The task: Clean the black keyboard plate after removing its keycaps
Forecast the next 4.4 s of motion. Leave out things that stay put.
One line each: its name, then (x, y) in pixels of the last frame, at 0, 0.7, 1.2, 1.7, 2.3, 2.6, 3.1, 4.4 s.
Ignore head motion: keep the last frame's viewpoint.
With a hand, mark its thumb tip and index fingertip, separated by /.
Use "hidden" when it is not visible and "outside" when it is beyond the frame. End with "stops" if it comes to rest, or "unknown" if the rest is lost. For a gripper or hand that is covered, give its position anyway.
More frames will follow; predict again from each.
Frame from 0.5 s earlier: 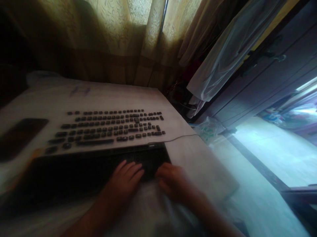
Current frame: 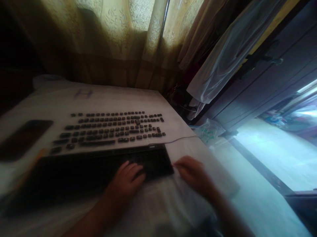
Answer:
black keyboard plate without keycaps: (101, 175) (117, 171) (121, 170) (119, 172) (122, 177) (121, 177) (120, 176) (120, 173)
left hand: (134, 180)/(144, 176) (154, 176)/(159, 177) (83, 159)/(85, 154) (68, 158)/(72, 156) (67, 162)/(70, 159) (68, 162)/(71, 159) (69, 161)/(71, 159) (70, 159)/(74, 157)
right hand: (179, 167)/(173, 167) (162, 154)/(161, 156) (155, 148)/(154, 150) (146, 151)/(146, 155) (145, 158)/(142, 160) (146, 159)/(144, 162) (149, 165)/(146, 169) (139, 158)/(136, 161)

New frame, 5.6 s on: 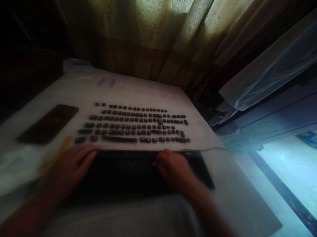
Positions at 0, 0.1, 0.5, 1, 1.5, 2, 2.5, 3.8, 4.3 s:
right hand: (159, 163)/(156, 165) (162, 163)/(159, 165) (171, 164)/(167, 166) (155, 170)/(151, 172) (164, 169)/(159, 171) (171, 168)/(169, 171) (155, 178)/(149, 180) (158, 187)/(153, 189) (172, 185)/(168, 188)

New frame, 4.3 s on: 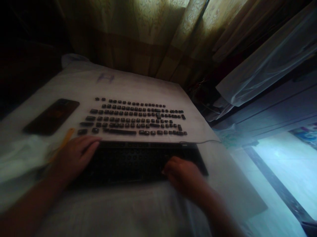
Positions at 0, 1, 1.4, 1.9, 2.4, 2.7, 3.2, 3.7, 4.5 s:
black keyboard plate without keycaps: (141, 163) (141, 163) (142, 167) (143, 167) (143, 166) (143, 166) (142, 167) (142, 167) (138, 169)
left hand: (97, 143)/(99, 141) (97, 143)/(100, 143) (98, 145)/(101, 146) (99, 145)/(101, 146) (98, 145)/(101, 147) (98, 145)/(101, 147) (96, 144)/(101, 144) (78, 135)/(87, 136) (72, 133)/(83, 137)
right hand: (168, 172)/(165, 175) (169, 173)/(162, 176) (150, 156)/(146, 156) (150, 164)/(144, 165) (148, 162)/(142, 164) (142, 161)/(135, 160) (144, 162)/(136, 162) (133, 159)/(128, 161) (102, 163)/(97, 166)

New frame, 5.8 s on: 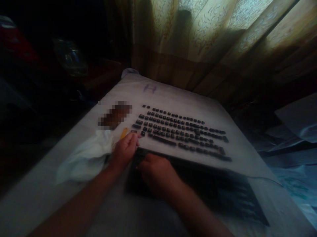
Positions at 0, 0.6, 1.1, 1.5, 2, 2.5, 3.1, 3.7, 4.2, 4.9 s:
left hand: (136, 135)/(140, 139) (144, 144)/(146, 145) (144, 144)/(145, 144) stops
right hand: (142, 169)/(139, 172) (157, 173)/(150, 175) (187, 181)/(176, 179) (205, 186)/(191, 182) (214, 188)/(199, 184) (146, 179)/(141, 180) (166, 184)/(159, 187) (204, 194)/(192, 190) (215, 198)/(198, 191) (166, 193)/(163, 196)

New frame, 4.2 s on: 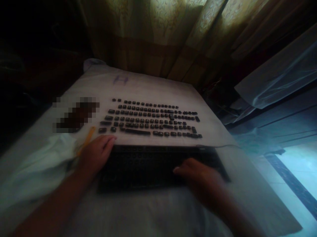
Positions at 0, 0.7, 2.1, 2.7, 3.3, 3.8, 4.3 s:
black keyboard plate without keycaps: (161, 167) (163, 166) (166, 168) (164, 167) (159, 166) (160, 166) (174, 169)
right hand: (185, 174)/(171, 172) (140, 183)/(138, 186) (119, 191)/(116, 193) (129, 188)/(128, 191) (213, 149)/(206, 148) (213, 134)/(207, 134) (177, 156)/(173, 158)

